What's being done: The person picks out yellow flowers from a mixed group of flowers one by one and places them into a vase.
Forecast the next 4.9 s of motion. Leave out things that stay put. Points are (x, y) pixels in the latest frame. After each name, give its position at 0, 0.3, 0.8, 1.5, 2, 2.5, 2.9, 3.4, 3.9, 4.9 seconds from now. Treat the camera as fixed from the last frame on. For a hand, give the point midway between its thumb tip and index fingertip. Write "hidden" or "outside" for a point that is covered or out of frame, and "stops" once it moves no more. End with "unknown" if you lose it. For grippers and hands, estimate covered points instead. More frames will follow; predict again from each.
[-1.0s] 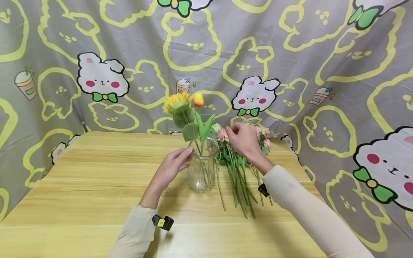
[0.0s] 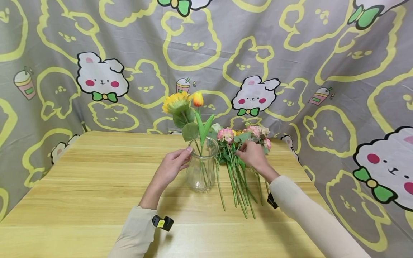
bunch of pink flowers: (237, 145) (237, 145) (240, 147) (240, 148) (240, 146) (246, 139) (266, 138) (270, 143) (269, 145) (267, 148)
right hand: (239, 153) (236, 161) (233, 164) (234, 165) (235, 163) (241, 156) (258, 155) (262, 160) (265, 165) (265, 167)

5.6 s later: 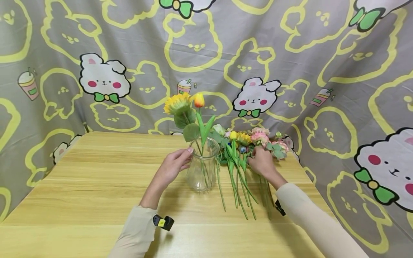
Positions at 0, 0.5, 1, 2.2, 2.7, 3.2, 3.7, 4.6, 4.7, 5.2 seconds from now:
yellow tulip: (236, 161) (236, 161) (236, 160) (237, 158) (238, 154) (240, 149) (244, 144) (251, 134) (253, 133) (256, 121)
right hand: (251, 158) (240, 165) (242, 169) (245, 168) (244, 163) (240, 157) (243, 148) (252, 135) (253, 133) (255, 120)

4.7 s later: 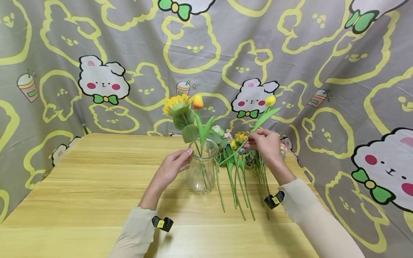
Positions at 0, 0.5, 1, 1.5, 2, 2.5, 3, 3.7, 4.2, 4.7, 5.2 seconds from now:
yellow tulip: (252, 133) (255, 122) (251, 115) (238, 119) (216, 126) (203, 131) (199, 134) (196, 137) (197, 136) (204, 139) (204, 139)
right hand: (252, 133) (253, 120) (247, 116) (233, 125) (212, 138) (202, 144) (199, 149) (196, 149) (198, 145) (209, 140) (225, 135)

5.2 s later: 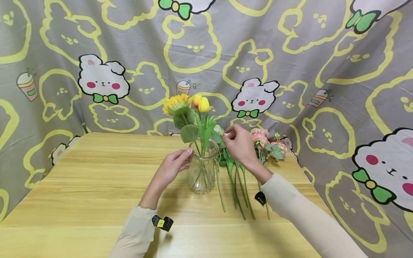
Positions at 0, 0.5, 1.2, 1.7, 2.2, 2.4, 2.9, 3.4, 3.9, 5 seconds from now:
right hand: (225, 135) (240, 138) (237, 155) (238, 163) (239, 163) (240, 156) (238, 150) (239, 144) (240, 138) (239, 138)

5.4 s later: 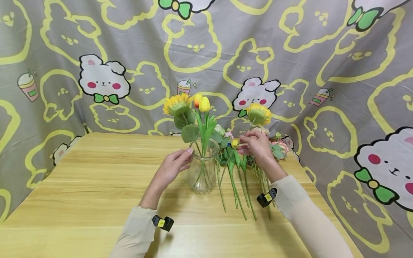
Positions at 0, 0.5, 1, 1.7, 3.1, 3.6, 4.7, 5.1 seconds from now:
yellow sunflower: (245, 138) (248, 130) (254, 114) (250, 100) (210, 125) (205, 130) (199, 132) (198, 132)
right hand: (243, 136) (248, 127) (254, 111) (246, 102) (206, 132) (200, 139) (197, 145) (197, 145)

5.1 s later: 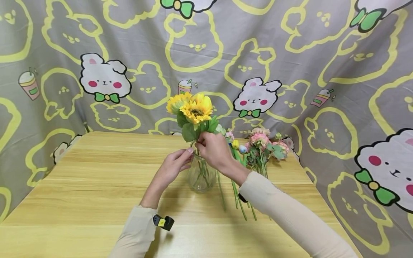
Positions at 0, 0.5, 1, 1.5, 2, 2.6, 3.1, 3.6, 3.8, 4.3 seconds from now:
right hand: (198, 145) (199, 144) (209, 137) (229, 133) (239, 143) (241, 165) (243, 171) stops

